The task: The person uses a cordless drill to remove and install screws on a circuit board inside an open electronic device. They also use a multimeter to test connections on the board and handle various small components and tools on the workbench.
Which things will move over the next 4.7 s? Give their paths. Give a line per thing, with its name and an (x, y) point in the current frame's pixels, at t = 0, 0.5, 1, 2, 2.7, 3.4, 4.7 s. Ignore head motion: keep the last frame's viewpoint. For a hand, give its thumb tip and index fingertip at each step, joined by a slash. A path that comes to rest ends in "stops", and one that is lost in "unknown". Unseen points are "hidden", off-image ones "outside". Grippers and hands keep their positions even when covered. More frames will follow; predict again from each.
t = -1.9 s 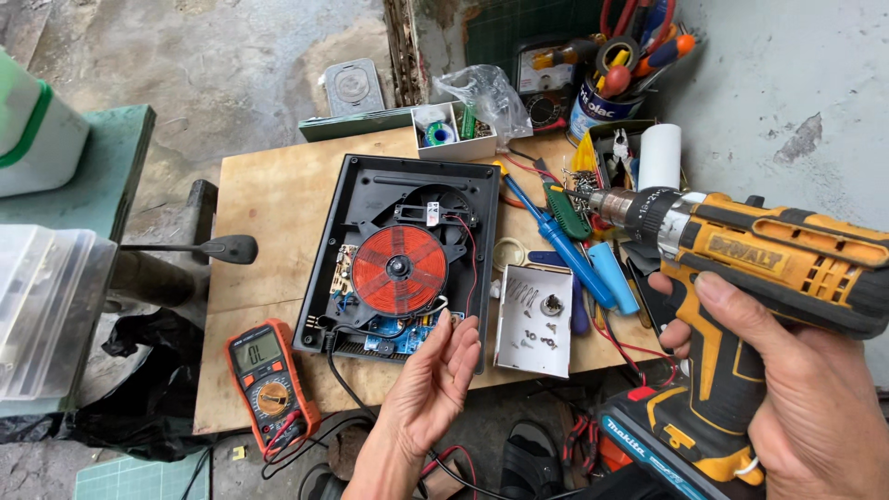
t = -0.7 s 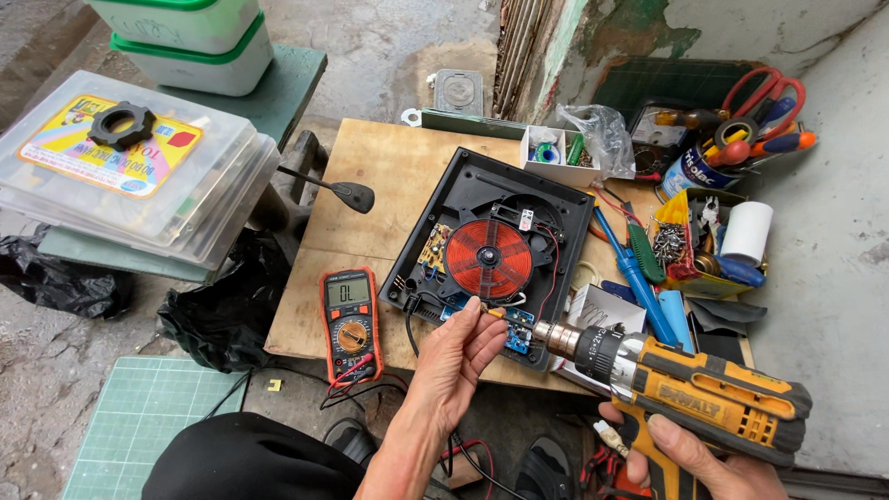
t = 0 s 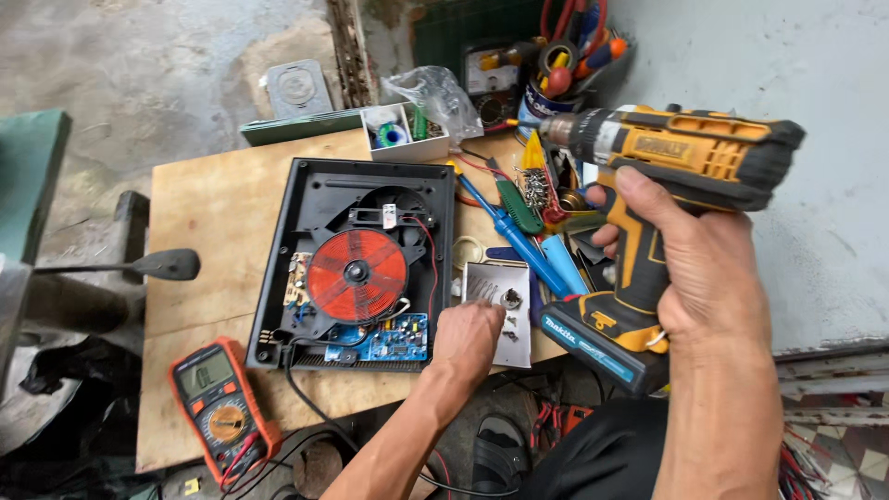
yellow and black cordless drill: (664, 181) (669, 179) (672, 189) (577, 394) (558, 396) (471, 374) (338, 302)
small metal screw: hidden hidden hidden (350, 370) (327, 370) (325, 341) (292, 343)
left hand: (482, 322)/(490, 329) (507, 332)/(506, 335) (500, 324)/(507, 323) (312, 376)/(328, 359) (317, 374)/(333, 363) (324, 350)/(336, 337) (325, 350)/(330, 334)
right hand: (617, 175)/(628, 151) (628, 175)/(634, 157) (631, 185)/(641, 159) (550, 406)/(519, 413) (530, 412)/(503, 402) (438, 411)/(433, 381) (321, 360)/(320, 319)

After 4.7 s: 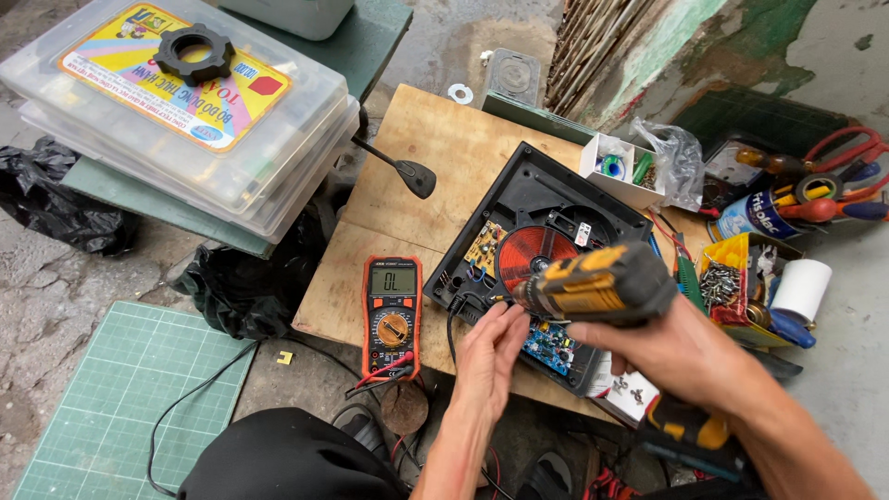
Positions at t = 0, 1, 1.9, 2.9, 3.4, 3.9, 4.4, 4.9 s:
yellow and black cordless drill: (604, 294) (579, 253) (573, 259) (562, 255) (559, 251) outside outside outside
left hand: (503, 317)/(500, 305) (497, 310)/(489, 293) (493, 310)/(489, 294) (492, 313)/(487, 297) (501, 311)/(492, 297) (500, 310)/(478, 288) (629, 375)/(631, 369) (616, 414)/(608, 410)
right hand: (572, 334)/(560, 296) (540, 306)/(542, 281) (530, 310)/(528, 284) (529, 308)/(540, 286) (544, 299)/(552, 277) (867, 231)/(860, 214) outside outside

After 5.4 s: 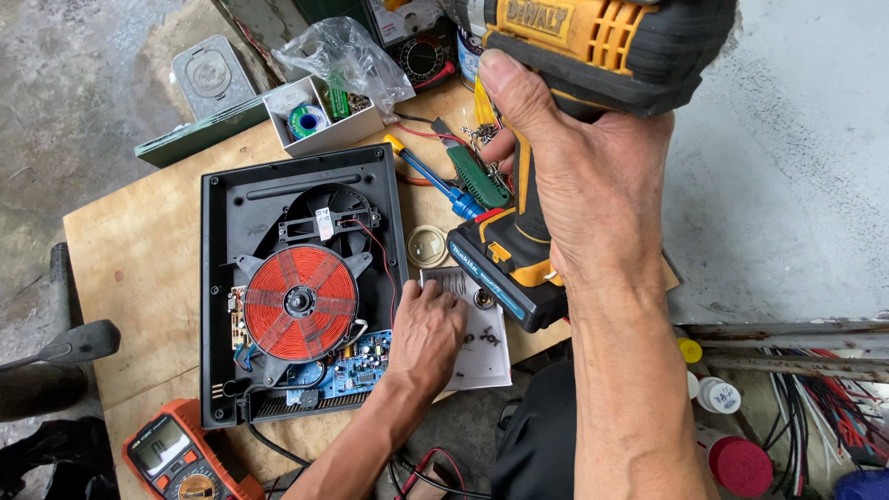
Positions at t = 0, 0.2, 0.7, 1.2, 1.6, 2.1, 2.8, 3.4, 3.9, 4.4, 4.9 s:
yellow and black cordless drill: (553, 64) (545, 65) (564, 62) (416, 261) (361, 317) (365, 317) (415, 258) (465, 247) (497, 244) (497, 257) (497, 262)
small metal screw: hidden hidden hidden (247, 327) (217, 345) (222, 347) (250, 246) (318, 263) (348, 232) (349, 241) (352, 259)
left hand: (449, 323)/(447, 326) (451, 316)/(446, 323) (459, 297)/(456, 309) (241, 338)/(257, 328) (208, 357)/(221, 342) (208, 352)/(224, 345) (247, 251)/(264, 247) (370, 309)/(370, 287) (375, 268)/(360, 250) stops
right hand: (491, 64)/(510, 68) (487, 63)/(510, 65) (494, 71)/(507, 68) (373, 286)/(370, 252) (329, 354)/(326, 341) (335, 353)/(333, 347) (384, 299)/(397, 291) (438, 292)/(449, 284) (458, 287)/(459, 236) (467, 310)/(447, 249) (468, 313)/(457, 259)

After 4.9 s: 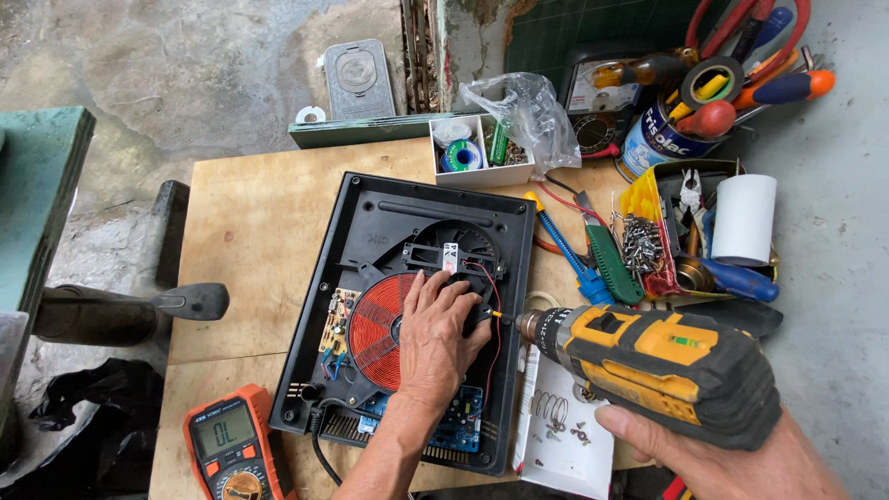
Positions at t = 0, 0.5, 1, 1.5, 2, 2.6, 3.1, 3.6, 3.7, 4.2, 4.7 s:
yellow and black cordless drill: (653, 375) (635, 362) (629, 368) (611, 354) (605, 342) (567, 272) (561, 263) (558, 261) (549, 261) (548, 247) hidden
small metal screw: (486, 311) (484, 310) (483, 313) (478, 315) (476, 315) (461, 327) (464, 330) (463, 332) (458, 334) (460, 334) hidden
left hand: (491, 319)/(478, 298) (489, 319)/(478, 299) (489, 319)/(480, 299) (488, 320)/(485, 306) (486, 317)/(485, 307) (476, 324)/(438, 263) (454, 365)/(364, 305) (455, 364)/(366, 306) (455, 364)/(366, 306) (452, 363)/(366, 304) (461, 358)/(404, 303)
right hand: (609, 418)/(597, 351) (592, 401)/(584, 338) (587, 414)/(576, 347) (572, 397)/(563, 336) (567, 388)/(558, 335) (539, 343)/(514, 262) (538, 333)/(546, 310) (541, 328)/(545, 303) (535, 330)/(525, 296) (539, 319)/(537, 296) outside

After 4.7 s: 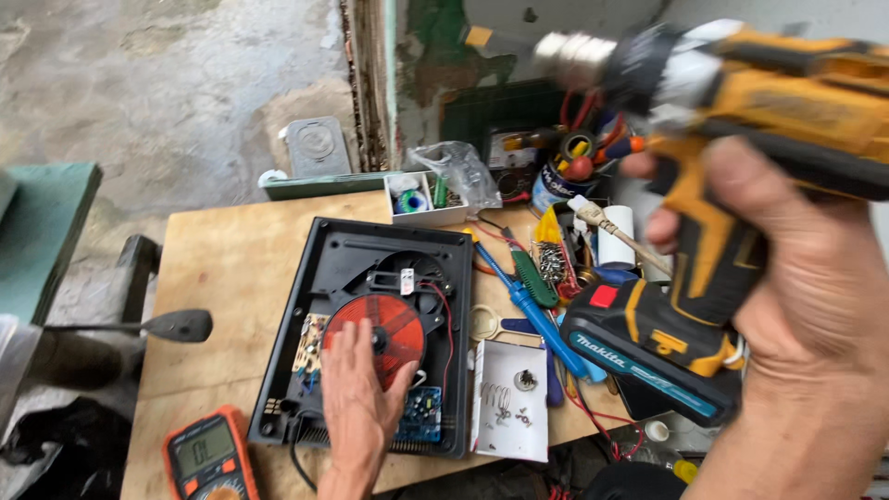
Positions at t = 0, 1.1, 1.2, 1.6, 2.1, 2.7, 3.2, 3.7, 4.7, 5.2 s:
yellow and black cordless drill: (757, 153) (773, 217) (769, 221) (682, 249) (700, 241) (741, 222) (745, 223) (749, 226) (525, 312) (515, 336)
small metal screw: hidden hidden hidden hidden hidden hidden hidden hidden (335, 308) (313, 332)
left hand: (418, 366)/(368, 321) (564, 270)/(561, 266) (561, 272)/(561, 269) (563, 273)/(565, 270) (571, 266)/(567, 265) (557, 275)/(555, 280) (562, 272)/(564, 264) (568, 271)/(565, 270) (327, 314)/(329, 303) (304, 335)/(315, 322)
right hand: (706, 156)/(710, 99) (737, 202)/(741, 192) (724, 206)/(739, 191) (709, 241)/(679, 228) unknown

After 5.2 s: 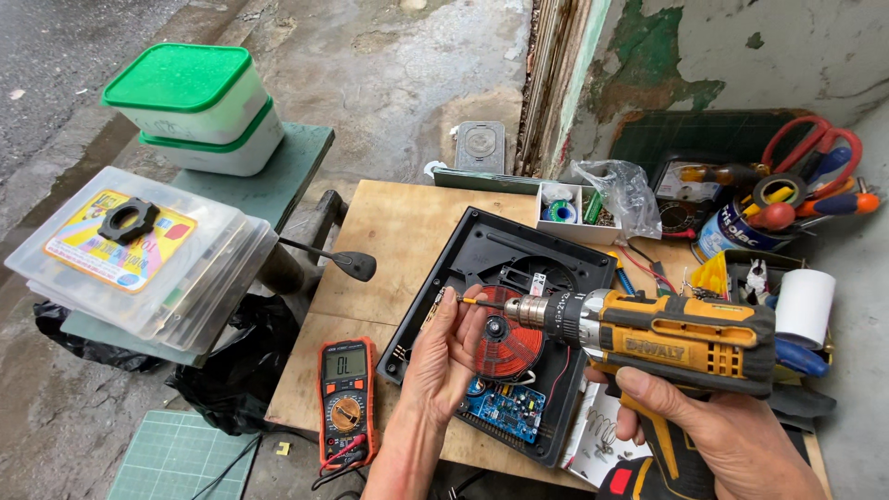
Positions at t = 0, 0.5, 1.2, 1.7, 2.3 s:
yellow and black cordless drill: (658, 358) (624, 378) (555, 286) (527, 249) (507, 215)
small metal screw: (457, 297) (476, 307) (463, 273) (457, 273) (441, 269)
left hand: (450, 297)/(460, 290) (474, 305)/(478, 306) (491, 286)/(493, 272) (485, 284)/(487, 277) (507, 352)/(512, 338)
right hand: (624, 369)/(600, 366) (587, 386)/(581, 387) (523, 302)/(533, 294) (501, 279)/(508, 259) (485, 253)/(491, 253)

